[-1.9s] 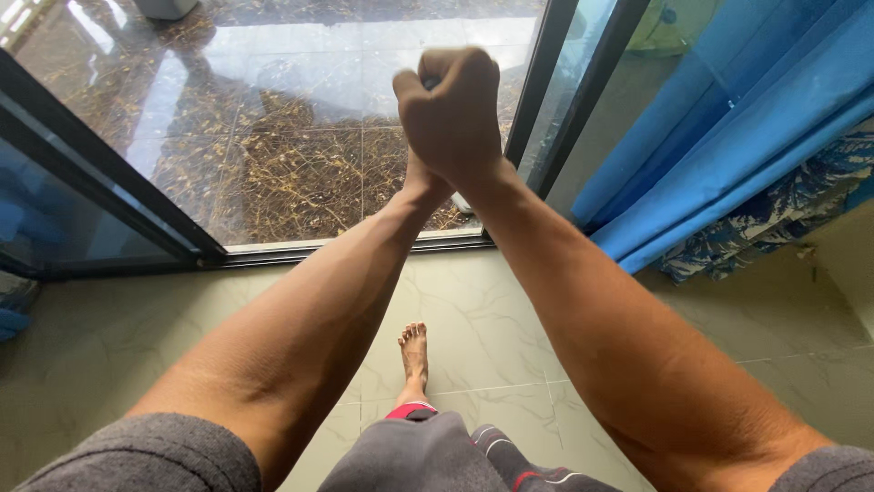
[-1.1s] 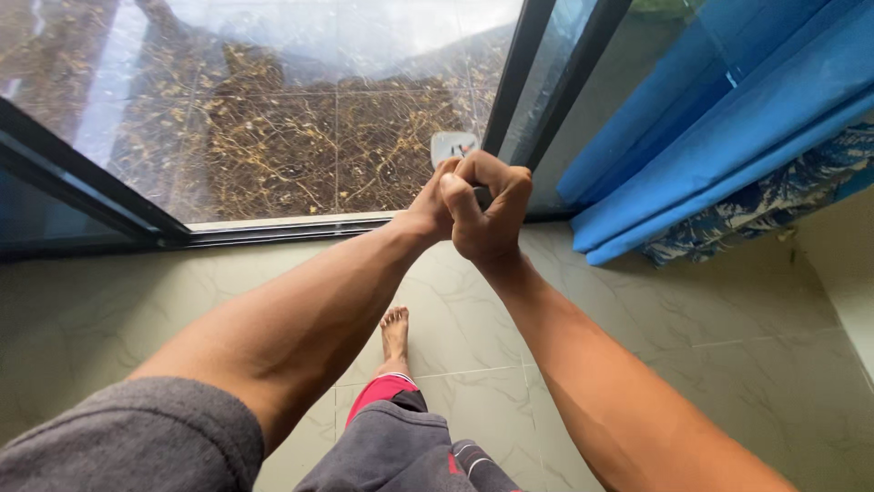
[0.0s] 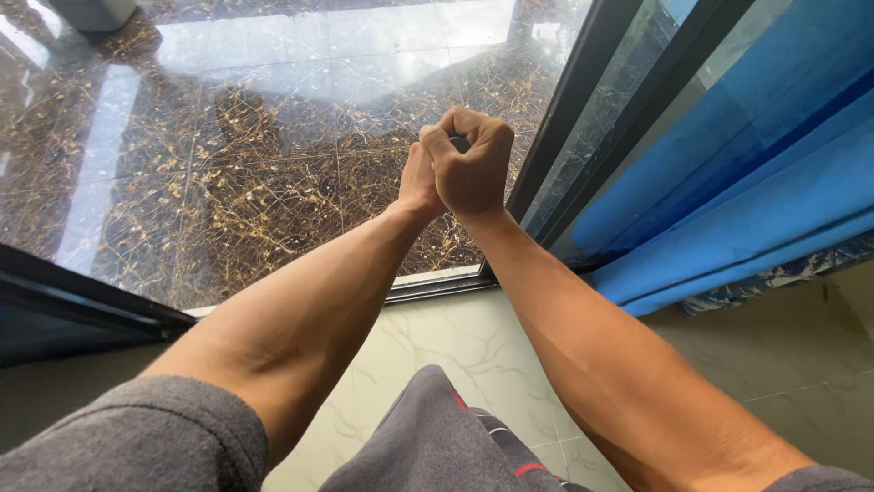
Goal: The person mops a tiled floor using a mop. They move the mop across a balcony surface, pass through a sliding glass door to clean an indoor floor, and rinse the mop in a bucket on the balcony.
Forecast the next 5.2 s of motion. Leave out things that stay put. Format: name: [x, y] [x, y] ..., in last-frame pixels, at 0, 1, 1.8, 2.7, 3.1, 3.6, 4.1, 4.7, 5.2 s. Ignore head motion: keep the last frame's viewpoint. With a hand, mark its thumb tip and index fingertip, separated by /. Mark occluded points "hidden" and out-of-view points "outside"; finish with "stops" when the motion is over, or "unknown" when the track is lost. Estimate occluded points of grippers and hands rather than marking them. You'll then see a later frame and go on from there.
mop with flat gray head: [459, 144] [525, 392] outside hidden hidden outside outside outside outside
left hand: [470, 162]/[459, 157] [527, 257]/[514, 278] outside outside outside outside outside outside outside
right hand: [433, 125]/[439, 148] [447, 203]/[445, 175] outside unknown

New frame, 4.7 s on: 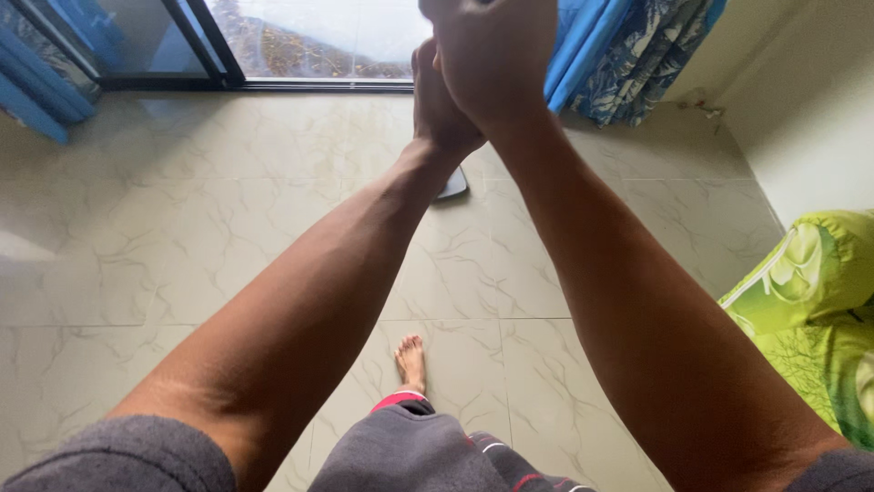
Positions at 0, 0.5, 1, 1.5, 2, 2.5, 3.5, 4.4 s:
mop with flat gray head: [453, 184] [440, 140] [416, 76] [377, 92] [419, 197] [397, 135] [374, 91] [355, 160]
left hand: [520, 81]/[496, 64] [524, 125]/[505, 115] [469, 125]/[460, 118] [446, 120]/[433, 103] [476, 109]/[456, 86] [473, 121]/[455, 113] [420, 140]/[406, 121] [450, 115]/[429, 97]
right hand: [443, 10]/[452, 29] [474, 71]/[487, 94] [432, 86]/[443, 103] [394, 68]/[408, 84] [393, 35]/[406, 59] [416, 85]/[429, 106] [369, 95]/[381, 111] [371, 61]/[384, 82]

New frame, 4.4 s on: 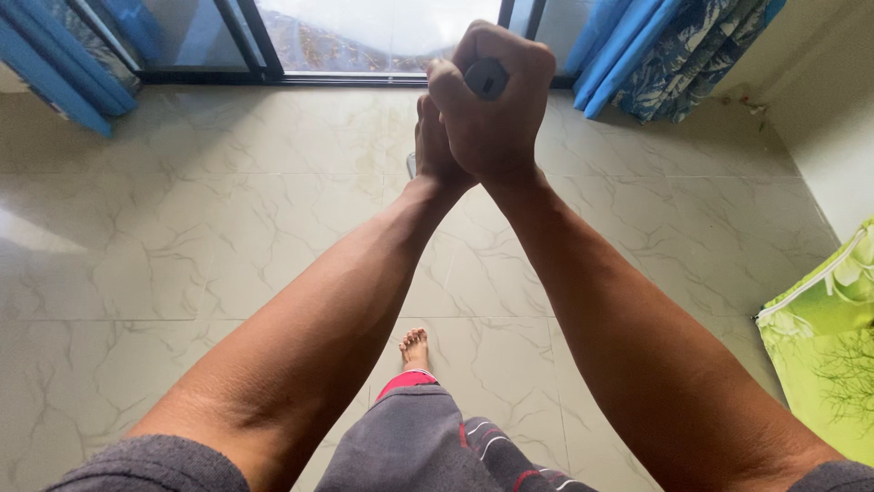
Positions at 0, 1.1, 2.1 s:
mop with flat gray head: [412, 165] [401, 98] [340, 177]
left hand: [509, 117]/[486, 98] [431, 153]/[418, 134] [457, 116]/[438, 108]
right hand: [443, 64]/[454, 86] [387, 121]/[401, 132] [366, 62]/[377, 100]

